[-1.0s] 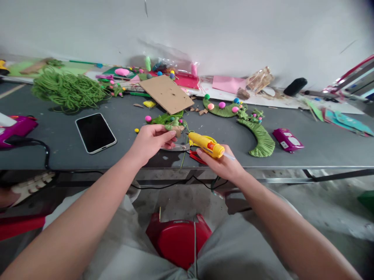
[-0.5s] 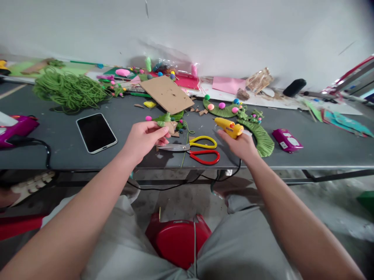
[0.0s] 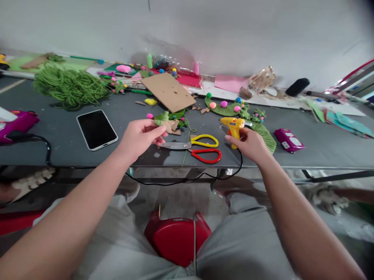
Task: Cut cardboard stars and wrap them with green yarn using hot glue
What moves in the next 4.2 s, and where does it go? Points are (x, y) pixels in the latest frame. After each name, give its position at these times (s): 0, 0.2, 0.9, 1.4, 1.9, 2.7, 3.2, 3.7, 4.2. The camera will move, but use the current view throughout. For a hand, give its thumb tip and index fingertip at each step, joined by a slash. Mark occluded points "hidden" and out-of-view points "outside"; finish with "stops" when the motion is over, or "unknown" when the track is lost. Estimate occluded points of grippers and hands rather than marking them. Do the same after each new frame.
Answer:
cardboard star partly wrapped in green yarn: (165, 123) (162, 122) (132, 102) (129, 103) (167, 114) (184, 127) (181, 129) stops
left hand: (168, 129)/(167, 131) (164, 127)/(162, 130) (135, 107)/(136, 110) (134, 108)/(134, 112) (169, 118)/(168, 123) (186, 132)/(184, 131) (180, 130)/(181, 133) (186, 134)/(183, 131) (189, 137)/(183, 132)
right hand: (226, 137)/(233, 136) (232, 140)/(241, 140) (169, 133)/(165, 136) (155, 121)/(154, 125) (188, 115)/(191, 121) (199, 125)/(196, 128) (192, 126)/(191, 129) (191, 122)/(190, 124) (187, 127)/(186, 129)

